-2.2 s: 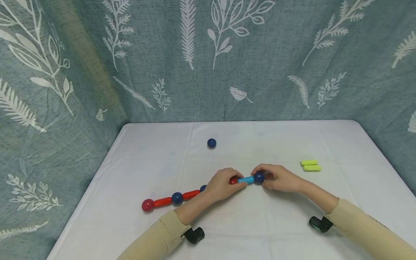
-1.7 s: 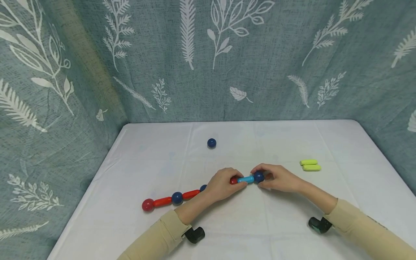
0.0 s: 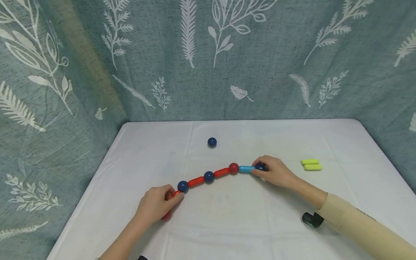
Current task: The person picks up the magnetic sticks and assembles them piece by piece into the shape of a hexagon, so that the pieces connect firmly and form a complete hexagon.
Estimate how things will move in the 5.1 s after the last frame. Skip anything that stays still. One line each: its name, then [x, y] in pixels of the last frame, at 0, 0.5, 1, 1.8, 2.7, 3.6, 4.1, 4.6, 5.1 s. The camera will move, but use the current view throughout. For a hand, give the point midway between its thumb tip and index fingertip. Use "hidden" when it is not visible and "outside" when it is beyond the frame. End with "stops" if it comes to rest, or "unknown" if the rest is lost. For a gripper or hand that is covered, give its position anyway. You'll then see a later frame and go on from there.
chain of magnetic sticks and balls: [209, 177] [209, 172] [209, 170] [208, 177] [213, 195] [212, 190] [211, 191] [211, 192] [209, 194]
dark blue magnetic ball: [260, 168] [259, 168] [260, 167] [252, 161] [248, 162] [247, 162] [248, 163] [247, 164] [243, 163]
yellow-green magnetic stick: [310, 162] [310, 162] [310, 162] [310, 162] [310, 162] [309, 161] [286, 161] [263, 166] [257, 165]
left hand: [172, 195] [183, 199] [197, 205] [227, 217] [237, 166] [239, 160] [239, 161] [238, 162] [235, 162]
right hand: [243, 168] [243, 167] [243, 167] [236, 161] [238, 159] [288, 158] [272, 160] [250, 164] [243, 164]

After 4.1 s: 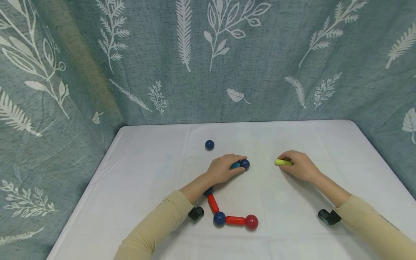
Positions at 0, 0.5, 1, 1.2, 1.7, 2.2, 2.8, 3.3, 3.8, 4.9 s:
chain of magnetic sticks and balls: [209, 193] [209, 194] [207, 197] [205, 197] [200, 204] stops
dark blue magnetic ball: [245, 165] [244, 166] [241, 165] [239, 165] [230, 165] [225, 166] stops
dark blue magnetic ball: [209, 145] [209, 145] [209, 145] [209, 145] [209, 145] [209, 145] [209, 145] [237, 147] [252, 162] [251, 167]
yellow-green magnetic stick: [283, 162] [260, 167] [254, 167] [251, 167] [242, 166] stops
left hand: [236, 163] [235, 163] [232, 164] [230, 163] [225, 164] stops
right hand: [269, 162] [247, 166] [240, 166] [238, 166] [232, 166] [223, 153] [201, 146] [224, 148] [241, 160] [241, 166]

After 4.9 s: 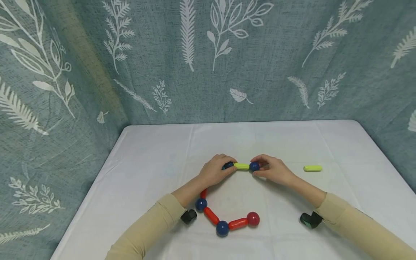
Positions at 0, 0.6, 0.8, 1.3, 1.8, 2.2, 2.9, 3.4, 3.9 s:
chain of magnetic sticks and balls: [202, 204] [209, 212] [209, 211] [211, 209] [211, 210] [211, 211] [209, 192] [208, 181] [212, 182]
dark blue magnetic ball: [229, 165] hidden hidden hidden hidden hidden [241, 160] [245, 156] [245, 159]
dark blue magnetic ball: [254, 167] [255, 168] [255, 167] [255, 165] [256, 164] [255, 165] [267, 164] [268, 168] [266, 174]
yellow-green magnetic stick: [242, 166] [247, 165] [246, 165] [246, 163] [246, 163] [247, 166] [254, 163] [256, 161] [254, 166]
yellow-green magnetic stick: [313, 168] [313, 168] [313, 168] [291, 169] [267, 171] [265, 172] [273, 178] [269, 180] [265, 187]
left hand: [227, 165] [247, 165] [247, 165] [247, 162] [246, 162] [247, 164] [245, 215] [242, 206] [249, 201]
right hand: [243, 166] [266, 164] [288, 165] [277, 168] [254, 169] [251, 167] [253, 164] [257, 180] [253, 187]

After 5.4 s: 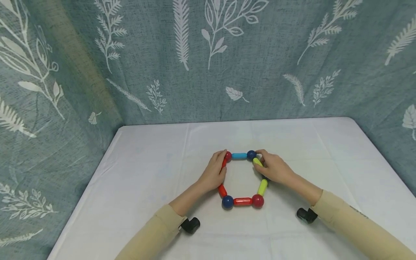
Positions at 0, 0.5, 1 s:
chain of magnetic sticks and balls: [220, 187] [218, 181] [215, 175]
left hand: [218, 157] [213, 164] [209, 173]
right hand: [246, 158] [248, 163] [254, 168]

